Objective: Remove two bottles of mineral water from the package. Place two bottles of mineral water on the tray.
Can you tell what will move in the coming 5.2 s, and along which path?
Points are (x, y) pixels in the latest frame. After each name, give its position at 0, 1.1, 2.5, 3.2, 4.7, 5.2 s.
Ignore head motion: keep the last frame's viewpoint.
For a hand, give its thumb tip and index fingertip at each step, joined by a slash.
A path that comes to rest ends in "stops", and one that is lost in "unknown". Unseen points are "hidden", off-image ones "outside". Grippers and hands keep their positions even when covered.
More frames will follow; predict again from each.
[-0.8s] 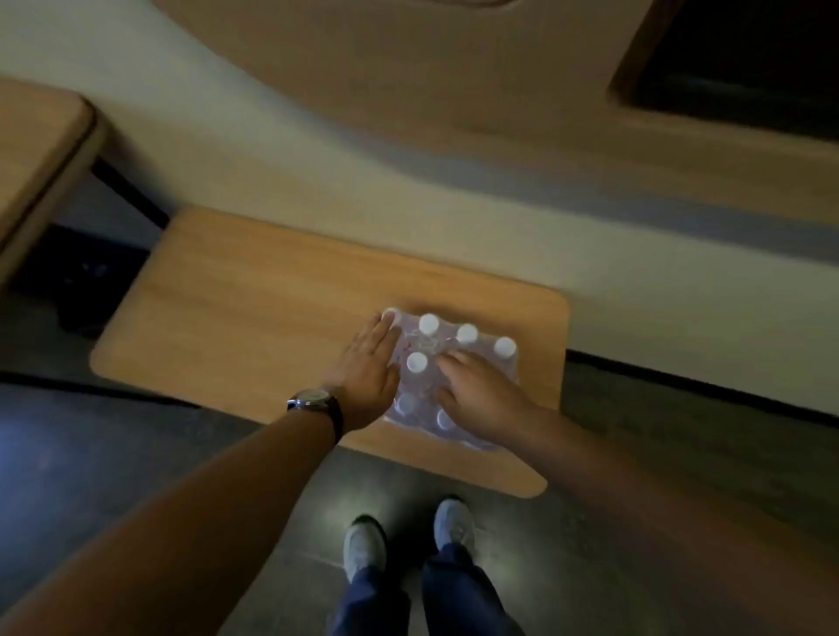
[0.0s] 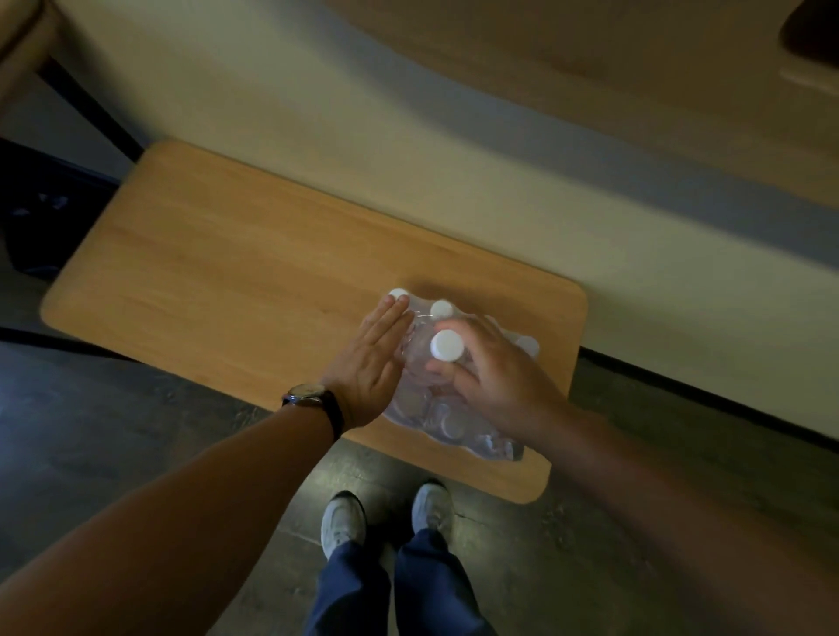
red-label water bottle with white cap: (437, 368) (275, 348) hidden hidden hidden outside
red-label water bottle with white cap: hidden (454, 378) hidden hidden hidden outside
left hand: (400, 350)/(406, 318) (295, 313)/(287, 310) unknown
right hand: (431, 359)/(434, 327) (444, 383)/(446, 362) unknown

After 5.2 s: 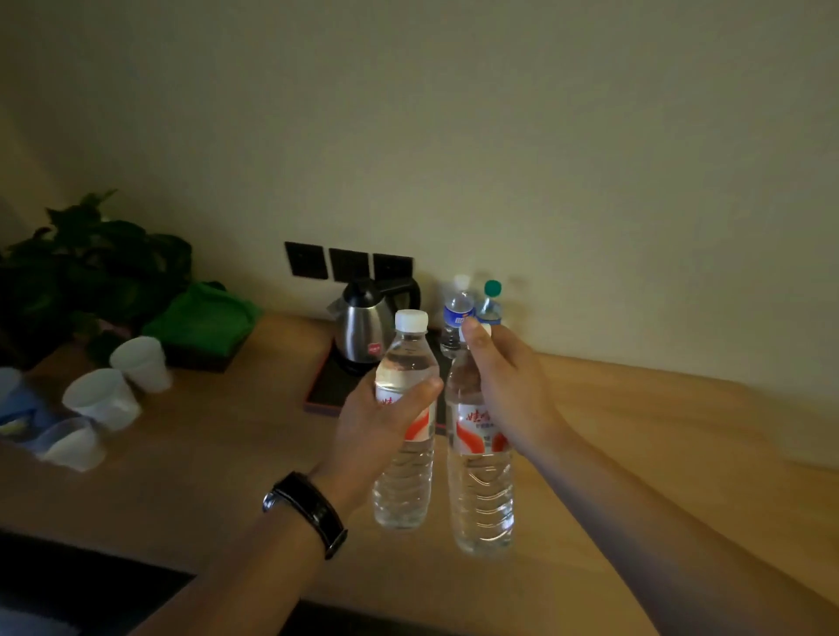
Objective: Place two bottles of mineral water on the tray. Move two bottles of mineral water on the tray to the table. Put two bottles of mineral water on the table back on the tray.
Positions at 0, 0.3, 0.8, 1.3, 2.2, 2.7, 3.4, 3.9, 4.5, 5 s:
red-label water bottle with white cap: (405, 422) (423, 401) (433, 415) (437, 428) (434, 430) (434, 430) (434, 430) (434, 430) (435, 425) (439, 421)
red-label water bottle with white cap: (478, 439) (476, 418) (476, 423) (476, 429) (475, 431) (475, 431) (475, 431) (475, 431) (474, 430) (476, 422)
blue-label water bottle with white cap: (456, 315) (456, 315) (456, 315) (456, 315) (460, 313) (547, 323) (715, 473) (700, 458) stops
water bottle with green cap: (488, 315) (488, 315) (488, 315) (488, 315) (486, 323) (575, 349) (741, 517) stops
left hand: (439, 381)/(431, 370) (451, 387)/(432, 359) (453, 418)/(438, 383) (459, 435)/(445, 397) (475, 299)/(470, 281) (572, 307)/(573, 294) (755, 468)/(748, 432) (569, 366)/(577, 352) (448, 418)/(450, 377) (454, 399)/(456, 377)
right hand: (469, 320)/(459, 351) (473, 350)/(466, 352) (489, 382)/(482, 369) (483, 388)/(475, 387) (479, 301)/(492, 290) (587, 323)/(599, 313) (768, 486)/(812, 483) (566, 372)/(566, 357) (474, 421)/(475, 389) (475, 403)/(476, 391)

